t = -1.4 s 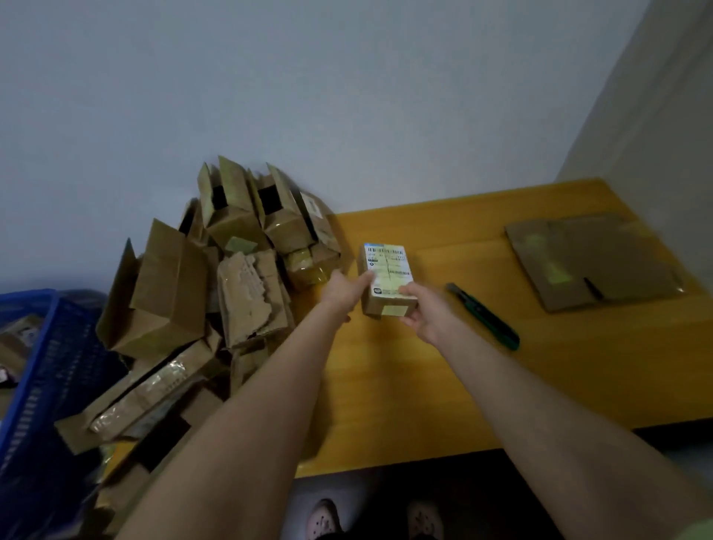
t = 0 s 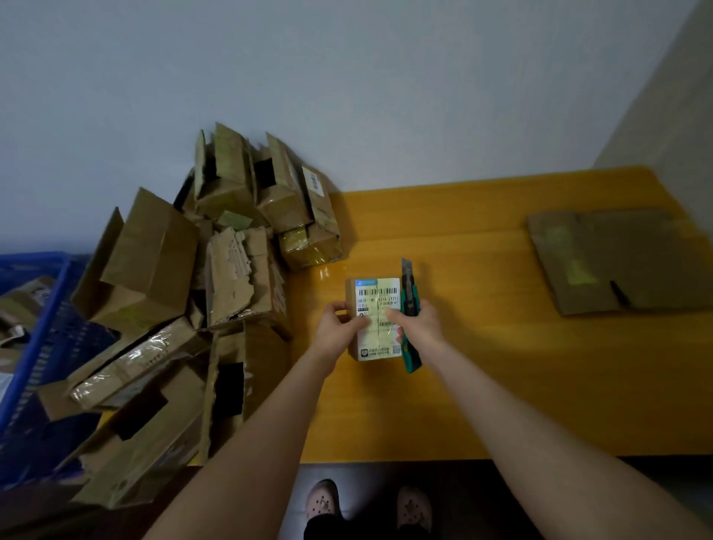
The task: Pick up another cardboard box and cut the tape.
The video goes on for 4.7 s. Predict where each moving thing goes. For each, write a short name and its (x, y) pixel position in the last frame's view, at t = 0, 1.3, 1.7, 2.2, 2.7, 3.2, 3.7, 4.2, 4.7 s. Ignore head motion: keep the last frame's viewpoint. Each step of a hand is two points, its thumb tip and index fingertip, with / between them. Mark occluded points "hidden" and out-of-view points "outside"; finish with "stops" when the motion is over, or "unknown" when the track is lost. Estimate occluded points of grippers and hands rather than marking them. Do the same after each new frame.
small cardboard box with white shipping label: (375, 318) (357, 315) (360, 313) (356, 305) (353, 317) (369, 324) (373, 324) stops
green utility knife: (410, 315) (388, 341) (389, 355) (399, 349) (429, 346) hidden hidden hidden hidden
left hand: (367, 319)/(349, 307) (355, 304)/(342, 309) (357, 301)/(344, 307) (349, 290)/(340, 301) (330, 307)/(335, 300) (369, 307)/(344, 281) (367, 315)/(352, 282) (368, 327)/(356, 291) (366, 321)/(350, 289)
right hand: (387, 309)/(397, 307) (386, 334)/(385, 296) (390, 350)/(381, 318) (401, 348)/(384, 313) (444, 364)/(428, 324) (377, 306)/(384, 301) (368, 306)/(401, 287) (365, 309)/(397, 289) (369, 310)/(397, 294)

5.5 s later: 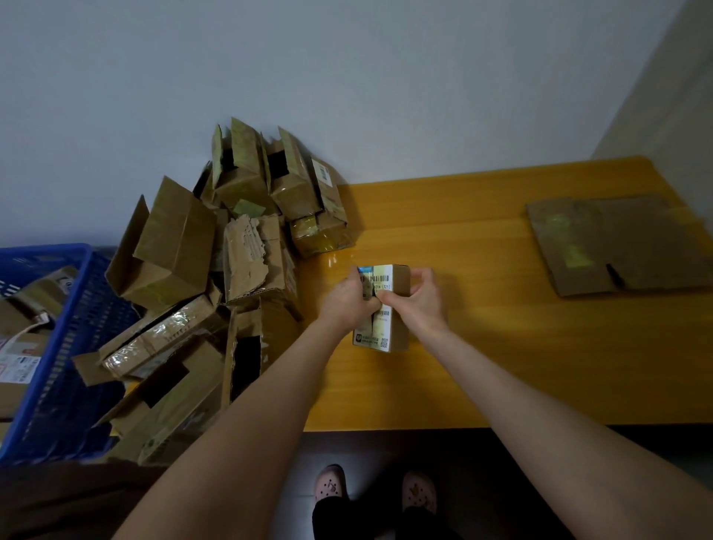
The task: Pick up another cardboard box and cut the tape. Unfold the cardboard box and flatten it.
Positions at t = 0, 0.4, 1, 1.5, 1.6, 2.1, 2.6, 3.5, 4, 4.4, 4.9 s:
small cardboard box with white shipping label: (381, 307) (381, 306) (381, 304) (398, 295) (400, 293) (385, 304) (374, 316) (353, 301) stops
green utility knife: hidden hidden hidden hidden (442, 341) (439, 334) (436, 326) (417, 317) (414, 320) (414, 325) (434, 314)
left hand: (379, 297)/(361, 277) (370, 292)/(361, 277) (355, 285)/(354, 295) (378, 267)/(374, 284) (378, 265)/(374, 280) (369, 271)/(365, 272) (354, 297)/(370, 261) (368, 323)/(365, 291) (364, 330)/(364, 297) stops
right hand: (379, 290)/(405, 275) (383, 289)/(405, 275) (385, 289)/(401, 276) (393, 288)/(429, 280) (406, 285)/(436, 272) (408, 293)/(423, 272) (422, 324)/(435, 311) (412, 322)/(408, 308) (411, 327)/(408, 310) (414, 331)/(411, 313) (434, 329)/(436, 301)

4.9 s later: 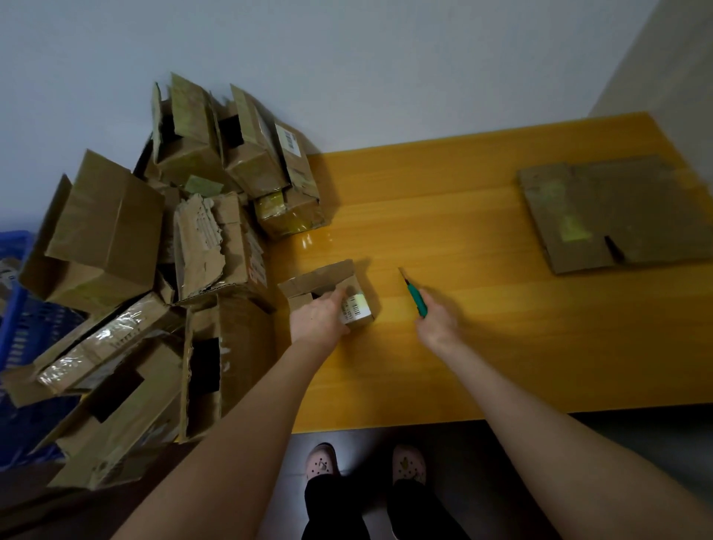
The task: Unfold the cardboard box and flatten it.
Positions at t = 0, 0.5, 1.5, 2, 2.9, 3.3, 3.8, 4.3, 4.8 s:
small cardboard box with white shipping label: (328, 295) (361, 278) (352, 280) (353, 297) (356, 306) (351, 326) (343, 334) (341, 340) (335, 343)
green utility knife: (419, 303) (454, 328) (454, 328) (454, 328) (454, 328) (454, 328) (423, 318) (406, 319) (403, 335)
left hand: (345, 323)/(342, 285) (353, 302)/(373, 286) (324, 291)/(328, 297) (341, 297)/(328, 246) (345, 278)/(332, 242) (334, 284)/(333, 269) (347, 306)/(344, 277) (348, 319)/(338, 303) (335, 314)/(331, 305)
right hand: (419, 316)/(421, 285) (378, 268)/(381, 271) (375, 282)/(377, 262) (352, 269)/(375, 251) (365, 300)/(367, 267) (363, 313)/(363, 282) (390, 307)/(397, 300) (409, 333)/(412, 308) (406, 337)/(405, 311)

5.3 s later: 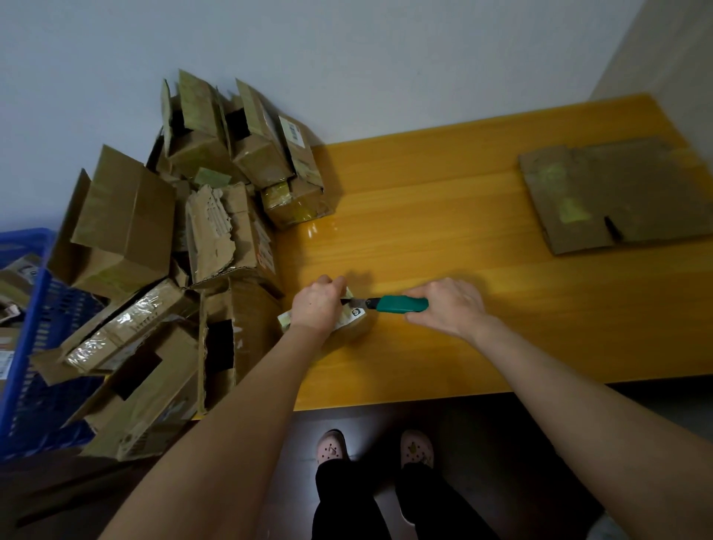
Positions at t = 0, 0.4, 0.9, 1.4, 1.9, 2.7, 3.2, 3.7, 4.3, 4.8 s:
small cardboard box with white shipping label: (334, 318) (331, 312) (325, 308) (305, 295) (357, 307) (361, 292) (370, 278) (370, 297) (369, 273) (384, 268)
green utility knife: (399, 304) (395, 299) (386, 292) (428, 269) (402, 279) (419, 302) (443, 334) stops
left hand: (333, 292)/(337, 284) (328, 282)/(331, 281) (317, 277)/(324, 275) (300, 272)/(307, 268) (339, 275)/(341, 265) (333, 244)/(335, 255) (321, 240)/(323, 245) (364, 235)/(361, 243) (347, 274)/(321, 255) (327, 252)/(343, 242)
right hand: (403, 305)/(399, 284) (394, 305)/(400, 283) (385, 299)/(392, 278) (422, 280)/(428, 267) (415, 305)/(413, 273) (382, 262)/(389, 257) (408, 249)/(417, 242) (388, 260)/(402, 252) (410, 256)/(415, 270) (444, 239)/(424, 262)

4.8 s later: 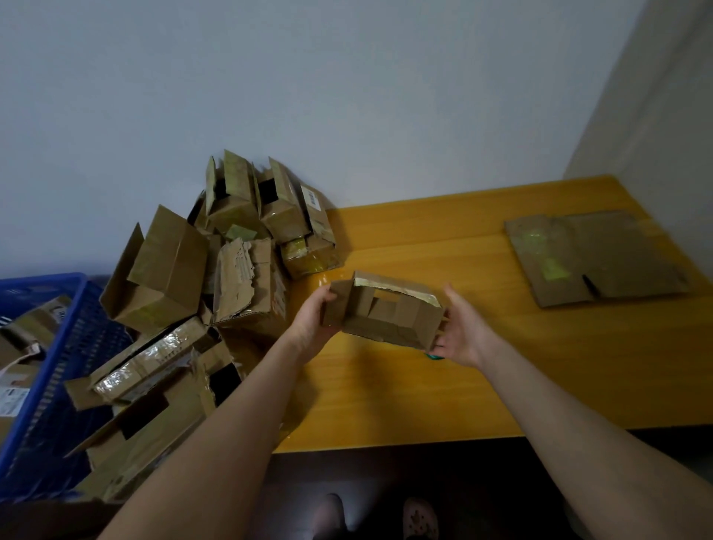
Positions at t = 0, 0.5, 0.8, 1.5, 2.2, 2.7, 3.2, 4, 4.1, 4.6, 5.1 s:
small cardboard box with white shipping label: (387, 312) (383, 308) (388, 310) (387, 296) (394, 305) (379, 305) (394, 298) (367, 312) (368, 317) (372, 336) (374, 335)
green utility knife: (433, 355) (433, 355) (433, 355) (433, 355) (433, 355) (433, 355) (433, 355) (419, 336) (423, 341) (432, 308) (432, 308)
left hand: (339, 294)/(352, 288) (358, 294)/(357, 307) (373, 314)/(352, 270) (363, 299)/(347, 277) (365, 276)/(360, 279) (362, 308)/(332, 292) (344, 307)/(367, 300) (318, 308)/(301, 302) (319, 313)/(304, 307) (333, 332)/(313, 314) (366, 331)/(359, 309)
right hand: (438, 288)/(422, 308) (409, 312)/(412, 282) (411, 289)/(411, 288) (416, 283)/(407, 295) (401, 303)/(421, 294) (417, 287)/(423, 288) (449, 270)/(427, 293) (421, 350)/(431, 329) (423, 353)/(431, 333) (395, 319)/(396, 297) (368, 329)/(368, 305)

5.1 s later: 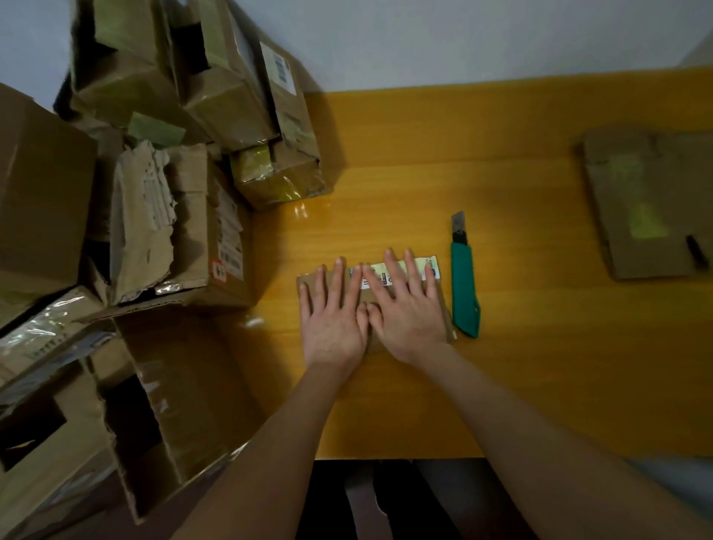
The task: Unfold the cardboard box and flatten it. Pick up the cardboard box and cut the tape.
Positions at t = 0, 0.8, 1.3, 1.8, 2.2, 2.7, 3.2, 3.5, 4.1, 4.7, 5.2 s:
small cardboard box with white shipping label: (373, 305) (371, 308) (371, 308) (370, 319) (411, 310) (599, 281) outside outside outside outside outside
left hand: (362, 301)/(353, 263) (359, 302)/(352, 266) (362, 304)/(352, 269) (326, 312)/(283, 285) (349, 275)/(333, 264) (547, 251)/(519, 228) (711, 223)/(667, 195) outside/(704, 152) (710, 147)/(692, 100) (620, 177)/(594, 126) (431, 318)/(392, 247)
right hand: (365, 299)/(366, 260) (366, 300)/(371, 260) (367, 297)/(373, 263) (387, 336)/(411, 288) (457, 320)/(510, 278) (685, 290)/outside outside outside outside (664, 146)/(667, 114) (488, 274)/(493, 223)

